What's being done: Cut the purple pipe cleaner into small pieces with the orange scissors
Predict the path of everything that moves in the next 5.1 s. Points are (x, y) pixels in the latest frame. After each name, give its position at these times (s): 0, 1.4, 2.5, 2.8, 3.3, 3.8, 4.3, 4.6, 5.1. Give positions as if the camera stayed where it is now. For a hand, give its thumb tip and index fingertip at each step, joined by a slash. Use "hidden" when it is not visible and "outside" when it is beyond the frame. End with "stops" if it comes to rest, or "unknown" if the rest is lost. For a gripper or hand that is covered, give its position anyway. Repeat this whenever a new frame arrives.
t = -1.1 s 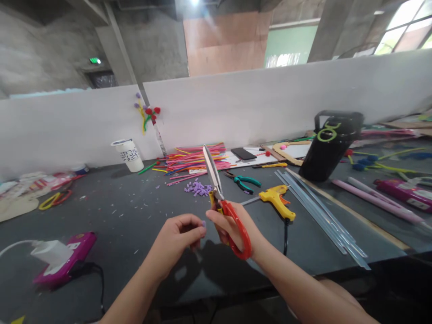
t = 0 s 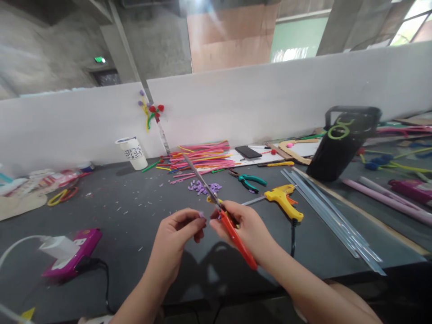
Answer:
orange and yellow handled scissors: (220, 210) (218, 216) (218, 214) (216, 218) (216, 224) stops
small purple pipe cleaner piece: (202, 215) (212, 220) (208, 218) (188, 207) (176, 203) (174, 206) (174, 206) (173, 206) (170, 206)
left hand: (204, 219)/(204, 221) (214, 225)/(215, 233) (211, 224)/(210, 227) (190, 209)/(189, 210) (179, 209)/(180, 209) stops
right hand: (212, 224)/(216, 224) (218, 228)/(221, 229) (215, 225)/(217, 225) (211, 231)/(218, 223) (214, 237)/(221, 230) (212, 239)/(223, 231) (214, 238)/(225, 231) (213, 238)/(226, 231) (213, 237)/(228, 234)

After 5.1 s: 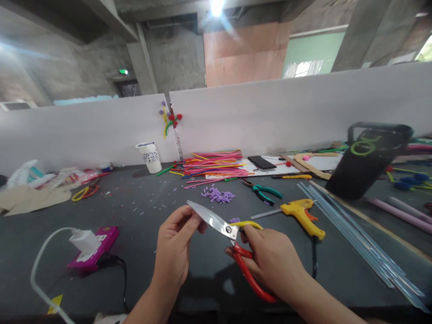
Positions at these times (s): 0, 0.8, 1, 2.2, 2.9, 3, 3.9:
orange and yellow handled scissors: (232, 234) (243, 219) (242, 221) (237, 236) (237, 237) (237, 236) (244, 221)
small purple pipe cleaner piece: (194, 211) (237, 243) (235, 236) (201, 214) (200, 212) (200, 212) (233, 240)
left hand: (200, 214)/(201, 213) (238, 243)/(240, 246) (235, 243)/(238, 244) (204, 217)/(206, 216) (205, 217)/(207, 219) (205, 217)/(207, 218) (236, 246)/(236, 247)
right hand: (231, 246)/(246, 245) (239, 237)/(242, 239) (240, 237)/(243, 240) (235, 250)/(246, 242) (233, 249)/(247, 245) (234, 248)/(246, 245) (233, 235)/(236, 238)

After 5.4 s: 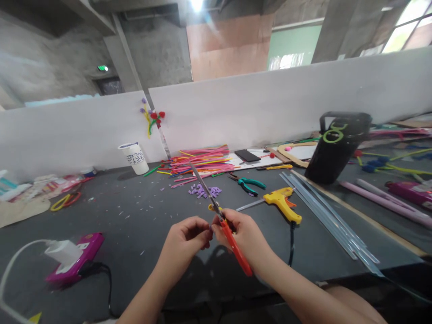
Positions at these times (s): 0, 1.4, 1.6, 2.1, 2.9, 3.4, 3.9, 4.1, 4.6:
orange and yellow handled scissors: (222, 219) (218, 230) (218, 230) (217, 230) (230, 205) (223, 216) (225, 216) (220, 227) (218, 230)
small purple pipe cleaner piece: (210, 228) (179, 212) (178, 212) (177, 213) (213, 230) (217, 230) (203, 222) (186, 212) (180, 212)
left hand: (213, 231)/(211, 236) (183, 213)/(183, 213) (182, 213)/(183, 214) (182, 213)/(182, 214) (214, 232)/(214, 237) (216, 236)/(218, 237) (204, 223)/(204, 224) (189, 215)/(189, 218) (184, 214)/(184, 212)
right hand: (215, 230)/(214, 231) (214, 240)/(227, 235) (215, 239)/(228, 234) (213, 240)/(227, 236) (216, 222)/(217, 226) (221, 235)/(221, 234) (214, 233)/(221, 229) (212, 244)/(224, 231) (213, 244)/(226, 235)

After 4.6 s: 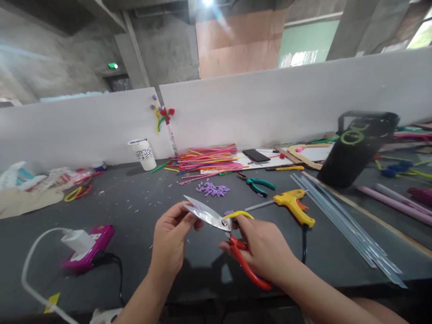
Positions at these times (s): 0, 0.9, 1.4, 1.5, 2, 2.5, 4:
orange and yellow handled scissors: (228, 229) (227, 228) (227, 227) (227, 227) (227, 228) (238, 217) (233, 212)
small purple pipe cleaner piece: (192, 208) (191, 207) (190, 207) (190, 207) (189, 207) (215, 221) (225, 228)
left hand: (196, 210)/(196, 208) (195, 211)/(197, 211) (195, 209)/(196, 208) (195, 209)/(196, 209) (194, 210)/(195, 207) (216, 223)/(215, 225) (223, 234)/(228, 235)
right hand: (224, 242)/(236, 234) (223, 240)/(238, 236) (221, 243)/(236, 236) (221, 242)/(237, 235) (221, 240)/(237, 235) (229, 226)/(234, 233) (227, 225)/(232, 228)

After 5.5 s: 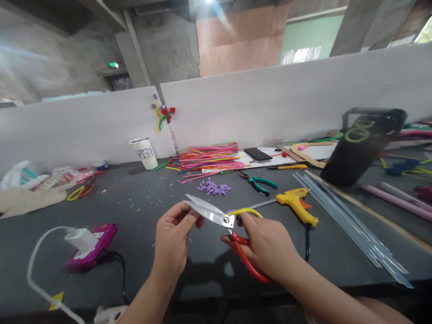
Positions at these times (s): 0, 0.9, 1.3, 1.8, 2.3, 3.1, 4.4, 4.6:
orange and yellow handled scissors: (230, 225) (240, 217) (236, 211) (249, 198) (250, 199) (261, 187) (259, 190) (253, 192)
small purple pipe cleaner piece: (194, 208) (211, 214) (229, 227) (232, 223) (226, 223) hidden hidden hidden
left hand: (199, 209)/(200, 210) (213, 218)/(212, 218) (226, 234)/(231, 236) (224, 218)/(232, 235) (229, 227)/(227, 234) (225, 218)/(226, 223) (208, 192)/(208, 193) (209, 196)/(209, 200)
right hand: (228, 234)/(240, 229) (228, 225)/(238, 233) (234, 229)/(235, 229) (234, 215)/(238, 221) (234, 211)/(238, 219) (246, 195)/(253, 203) (245, 196)/(254, 204) (241, 202)/(248, 208)

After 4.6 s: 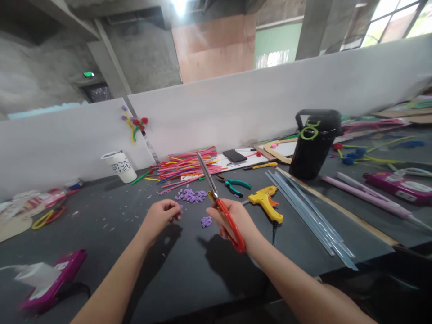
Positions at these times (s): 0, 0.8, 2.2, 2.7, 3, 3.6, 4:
orange and yellow handled scissors: (217, 200) (182, 226) (191, 218) (185, 226) (186, 231) (187, 227) (186, 223)
small purple pipe cleaner piece: (180, 208) (176, 237) (172, 238) (175, 249) (177, 246) (173, 241) (171, 242)
left hand: (181, 207)/(182, 211) (173, 235)/(177, 250) (174, 243)/(174, 244) (178, 252)/(178, 250) (180, 251)/(180, 255) (175, 245)/(175, 247) (169, 237)/(177, 234)
right hand: (206, 212)/(214, 216) (178, 242)/(179, 242) (180, 237)/(183, 237) (176, 247)/(180, 245) (184, 250)/(183, 248) (179, 245)/(182, 246) (169, 241)/(179, 245)

